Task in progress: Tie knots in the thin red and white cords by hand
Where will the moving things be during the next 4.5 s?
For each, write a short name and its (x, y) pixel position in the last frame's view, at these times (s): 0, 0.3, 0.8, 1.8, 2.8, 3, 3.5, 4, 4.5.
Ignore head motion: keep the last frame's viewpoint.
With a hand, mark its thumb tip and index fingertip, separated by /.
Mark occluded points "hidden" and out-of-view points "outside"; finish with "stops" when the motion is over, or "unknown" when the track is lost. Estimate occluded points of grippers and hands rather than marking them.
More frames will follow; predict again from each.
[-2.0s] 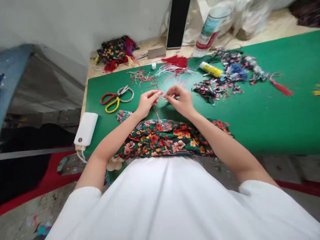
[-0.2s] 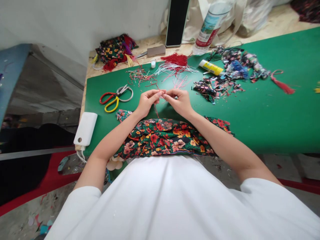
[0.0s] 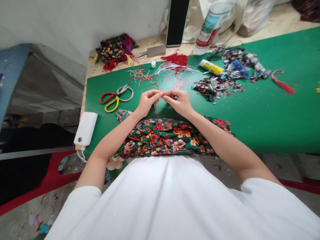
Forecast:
left hand: (163, 92)/(164, 93) (165, 94)/(164, 96) (165, 94)/(163, 97) (166, 95)/(164, 99) (166, 96)/(163, 99) (165, 96)/(163, 99) (165, 96)/(164, 99) (166, 95)/(163, 98) (166, 99)/(164, 101)

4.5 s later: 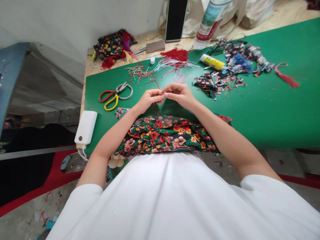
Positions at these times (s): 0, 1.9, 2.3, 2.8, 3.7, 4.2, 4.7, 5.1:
left hand: (166, 96)/(164, 98) (160, 87)/(159, 89) (149, 81)/(150, 81) (154, 85)/(154, 87) (159, 86)/(157, 89) (161, 87)/(160, 89) stops
right hand: (164, 95)/(162, 94) (161, 94)/(165, 102) (159, 102)/(165, 106) (165, 93)/(165, 92) (169, 85)/(168, 85) (165, 87)/(164, 86) (163, 92)/(162, 89) (162, 93)/(163, 94)

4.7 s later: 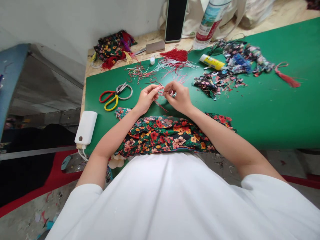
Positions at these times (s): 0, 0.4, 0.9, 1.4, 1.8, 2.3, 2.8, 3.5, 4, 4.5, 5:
left hand: (160, 87)/(159, 88) (161, 87)/(160, 89) (160, 87)/(160, 88) (160, 87)/(160, 90) (162, 90)/(160, 93) (163, 91)/(162, 94) (162, 89)/(160, 92) (164, 90)/(161, 94) stops
right hand: (163, 92)/(162, 89) (162, 93)/(163, 95) (164, 88)/(166, 92) (161, 93)/(164, 97) (163, 90)/(161, 89) (161, 90)/(164, 92) stops

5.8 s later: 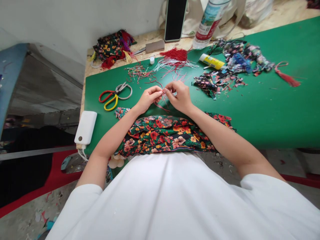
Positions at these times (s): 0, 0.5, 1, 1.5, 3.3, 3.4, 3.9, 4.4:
left hand: (164, 91)/(162, 94) (164, 91)/(162, 94) (165, 91)/(162, 95) (165, 93)/(165, 96) (162, 88)/(160, 90) (160, 87)/(159, 89) (152, 84)/(152, 84) (156, 85)/(154, 87)
right hand: (164, 89)/(166, 93) (164, 89)/(165, 92) (162, 92)/(162, 90) (162, 95)/(163, 93) (161, 94)/(163, 100) (161, 93)/(164, 101) (159, 99)/(161, 102) (159, 102)/(170, 107)

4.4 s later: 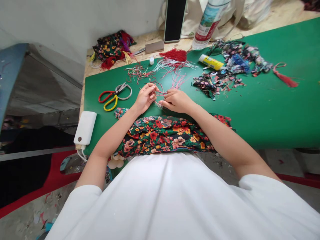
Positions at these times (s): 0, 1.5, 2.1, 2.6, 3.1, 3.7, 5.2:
left hand: (155, 86)/(153, 87) (160, 88)/(158, 90) (161, 89)/(159, 90) (157, 86)/(157, 87) (156, 87)/(157, 87) (160, 88)/(158, 90) (163, 90)/(160, 93)
right hand: (159, 102)/(170, 107) (162, 95)/(162, 96) (165, 91)/(164, 92) (161, 98)/(162, 100) (162, 104)/(164, 106) (162, 100)/(165, 102) (162, 91)/(165, 93)

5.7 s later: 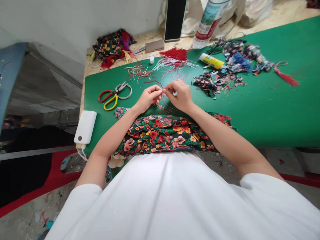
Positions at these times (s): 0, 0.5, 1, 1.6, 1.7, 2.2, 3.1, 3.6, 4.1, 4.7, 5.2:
right hand: (163, 90)/(165, 92) (163, 89)/(165, 92) (164, 90)/(165, 92) (162, 92)/(162, 91) (162, 93)/(162, 92) (162, 92)/(164, 93) (163, 90)/(164, 92) (159, 97)/(158, 98) (160, 95)/(162, 100) (158, 103)/(169, 107) (164, 96)/(165, 95)

